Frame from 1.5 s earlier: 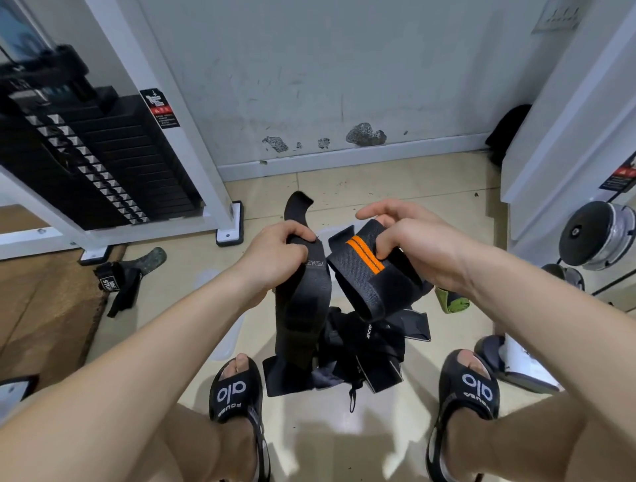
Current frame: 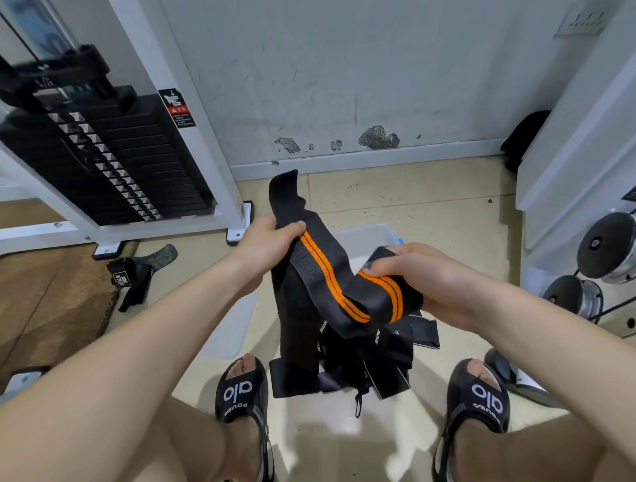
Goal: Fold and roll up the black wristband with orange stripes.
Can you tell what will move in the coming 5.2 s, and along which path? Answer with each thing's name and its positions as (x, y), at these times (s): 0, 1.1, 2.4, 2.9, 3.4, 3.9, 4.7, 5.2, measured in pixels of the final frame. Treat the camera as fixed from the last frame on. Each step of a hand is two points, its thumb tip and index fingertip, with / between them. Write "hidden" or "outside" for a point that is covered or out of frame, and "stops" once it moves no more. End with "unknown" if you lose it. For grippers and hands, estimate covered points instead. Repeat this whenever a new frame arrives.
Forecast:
black wristband with orange stripes: (350, 293) (393, 241) (345, 305) (342, 316) (353, 311) (394, 283) (388, 248) (408, 276)
plain black wristband: (295, 293) (334, 325) (307, 342) (305, 351) (319, 315) (330, 285) (321, 307) (308, 284)
left hand: (303, 222)/(308, 225) (389, 269)/(382, 266) (367, 269)/(349, 270) (364, 288)/(345, 282) (367, 281)/(354, 273) (336, 207)/(345, 233) (334, 236)/(338, 244) (294, 224)/(312, 223)
right hand: (361, 275)/(360, 272) (400, 204)/(382, 208) (414, 254)/(423, 236) (349, 259)/(352, 265) (359, 251)/(380, 262) (395, 187)/(400, 229) (398, 165)/(384, 195) (389, 252)/(402, 297)

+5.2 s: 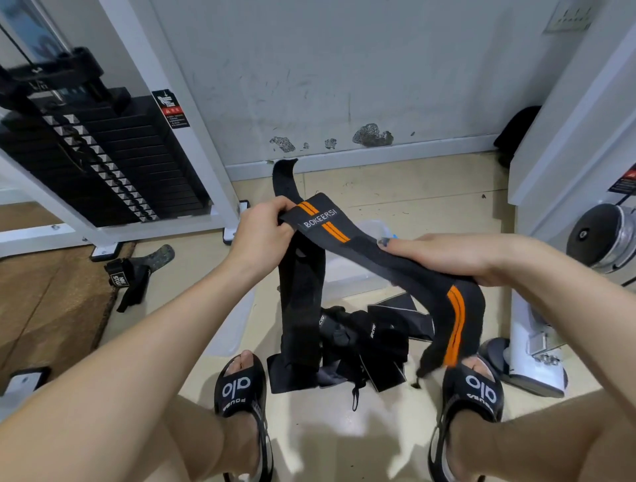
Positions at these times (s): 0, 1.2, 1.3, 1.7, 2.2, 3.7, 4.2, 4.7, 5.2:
black wristband with orange stripes: (397, 268) (362, 275) (364, 275) (357, 289) (358, 283) (349, 254) (349, 254) (346, 257) (342, 248)
plain black wristband: (301, 278) (306, 270) (308, 270) (318, 210) (312, 220) (311, 235) (312, 245) (315, 262) (318, 279)
left hand: (286, 220)/(304, 218) (308, 183)/(305, 199) (316, 188)/(315, 203) (309, 193)/(308, 173) (301, 202)/(304, 171) (314, 180)/(328, 173) (312, 177)/(325, 172) (315, 181)/(319, 171) (314, 178)/(316, 165)
right hand: (377, 244)/(391, 288) (354, 266)/(330, 250) (355, 269)/(333, 256) (363, 286)/(322, 247) (371, 280)/(330, 245) (340, 209)/(327, 196) (340, 211)/(338, 203) (337, 215)/(342, 211) (335, 215)/(346, 199)

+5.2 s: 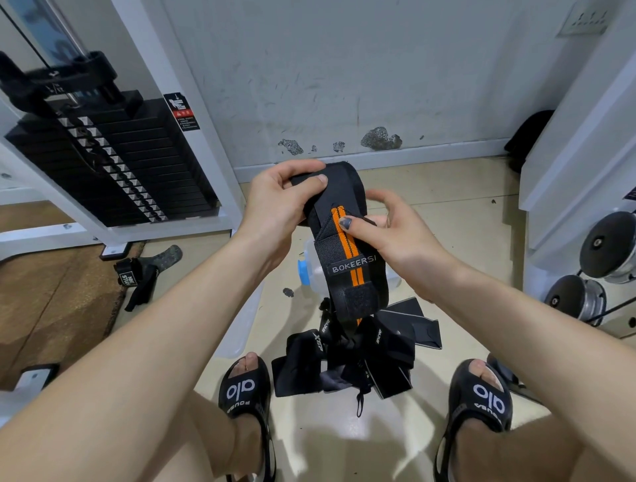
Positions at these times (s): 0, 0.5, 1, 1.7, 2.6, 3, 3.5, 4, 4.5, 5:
black wristband with orange stripes: (350, 253) (342, 249) (330, 235) (324, 241) (343, 262) (356, 258) (371, 240) (358, 209) (349, 159) (342, 143)
plain black wristband: (325, 284) (328, 301) (331, 318) hidden (333, 339) (328, 319) (344, 305) (336, 272) (351, 269) (350, 258)
left hand: (323, 182)/(325, 169) (330, 171)/(301, 156) (311, 171)/(317, 164) (279, 172)/(289, 177) (318, 214)/(327, 205) (335, 222)/(348, 217) (329, 219)/(350, 229) (322, 218)/(340, 204) (342, 181)/(352, 176) (334, 170)/(340, 160)
right hand: (343, 220)/(354, 203) (344, 217)/(339, 215) (334, 219)/(334, 228) (328, 239)/(324, 242) (334, 237)/(331, 229) (345, 238)/(343, 235) (360, 211)/(360, 212) (370, 189)/(366, 197) (374, 179)/(379, 182) (351, 209)/(345, 201)

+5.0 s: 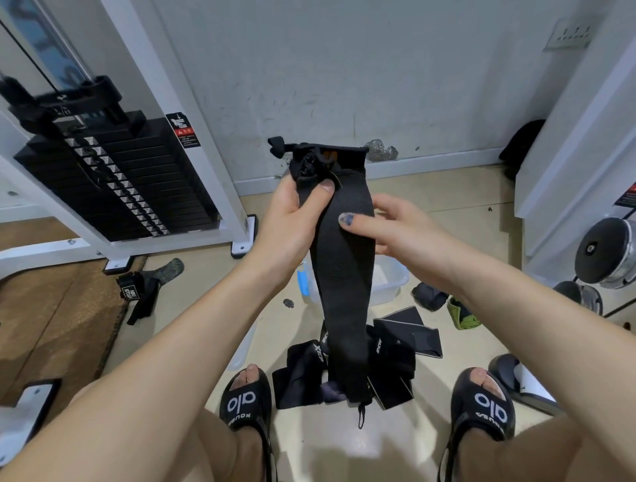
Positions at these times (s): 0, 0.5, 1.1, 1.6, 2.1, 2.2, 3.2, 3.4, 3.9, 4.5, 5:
black wristband with orange stripes: (333, 159) (370, 180) (373, 194) (368, 210) (376, 165) (376, 164) (366, 166) (366, 154) (359, 163) (354, 172) (350, 162)
plain black wristband: (344, 268) (359, 279) (367, 303) (365, 305) (377, 278) (376, 277) (363, 280) (360, 269) (357, 263) (357, 272) (355, 272)
left hand: (326, 184)/(332, 175) (371, 251)/(378, 241) (368, 266)/(371, 255) (376, 265)/(383, 260) (375, 288)/(387, 281) (373, 293)/(386, 282) (361, 230)/(362, 205) (356, 229)/(362, 205) (336, 196)/(333, 177) (349, 199)/(347, 200) (344, 196)/(351, 186)
right hand: (344, 221)/(338, 214) (366, 219)/(359, 191) (361, 210)/(353, 202) (353, 219)/(348, 215) (369, 207)/(359, 196) (369, 205)/(361, 194) (357, 202)/(357, 186) (365, 197)/(360, 179) (359, 200)/(364, 181) (355, 212)/(361, 169) (350, 206)/(361, 163)

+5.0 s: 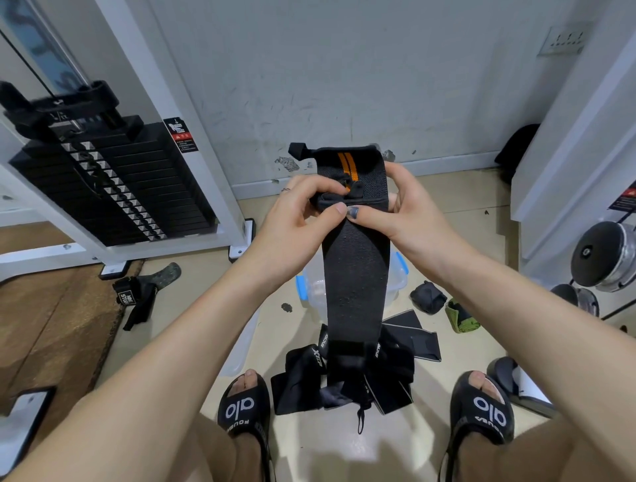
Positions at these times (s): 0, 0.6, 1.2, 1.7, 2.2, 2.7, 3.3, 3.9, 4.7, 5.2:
black wristband with orange stripes: (349, 169) (343, 176) (348, 178) (349, 179) (352, 190) (365, 161) (392, 139) (387, 139) (357, 166) (355, 186)
plain black wristband: (355, 278) (350, 278) (352, 275) (345, 276) (350, 275) (366, 255) (375, 266) (372, 255) (357, 269) (361, 273)
left hand: (343, 203)/(350, 193) (333, 207)/(347, 201) (338, 205)/(337, 205) (332, 201)/(335, 198) (334, 201)/(335, 186) (368, 283)/(375, 258) (371, 344)/(374, 333) (365, 289)/(369, 271) (350, 187)/(354, 180) (344, 194)/(354, 178)
right hand: (350, 213)/(359, 169) (353, 216)/(343, 193) (356, 211)/(361, 202) (349, 207)/(378, 213) (352, 205)/(372, 202) (373, 183)/(398, 187) (396, 168)/(415, 165) (397, 166)/(407, 162) (365, 194)/(378, 188) (367, 195)/(375, 173)

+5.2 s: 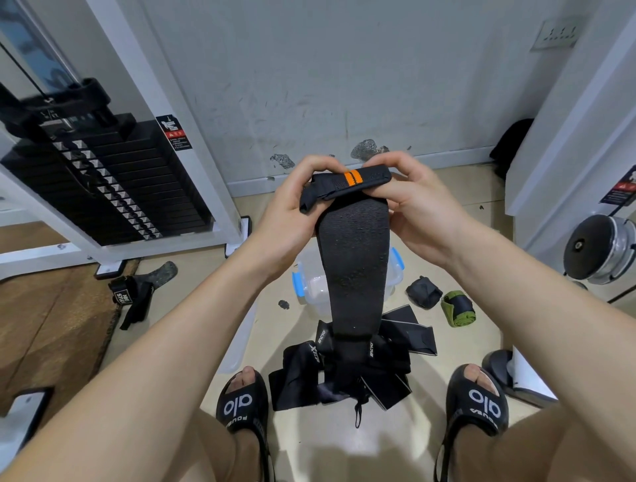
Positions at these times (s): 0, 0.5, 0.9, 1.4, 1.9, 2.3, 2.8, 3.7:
left hand: (337, 190)/(347, 174) (321, 206)/(336, 201) (311, 170)/(332, 171) (315, 181)/(314, 199) (334, 187)/(319, 192) (326, 190)/(308, 195) (328, 193)/(309, 187) (327, 187)/(335, 189)

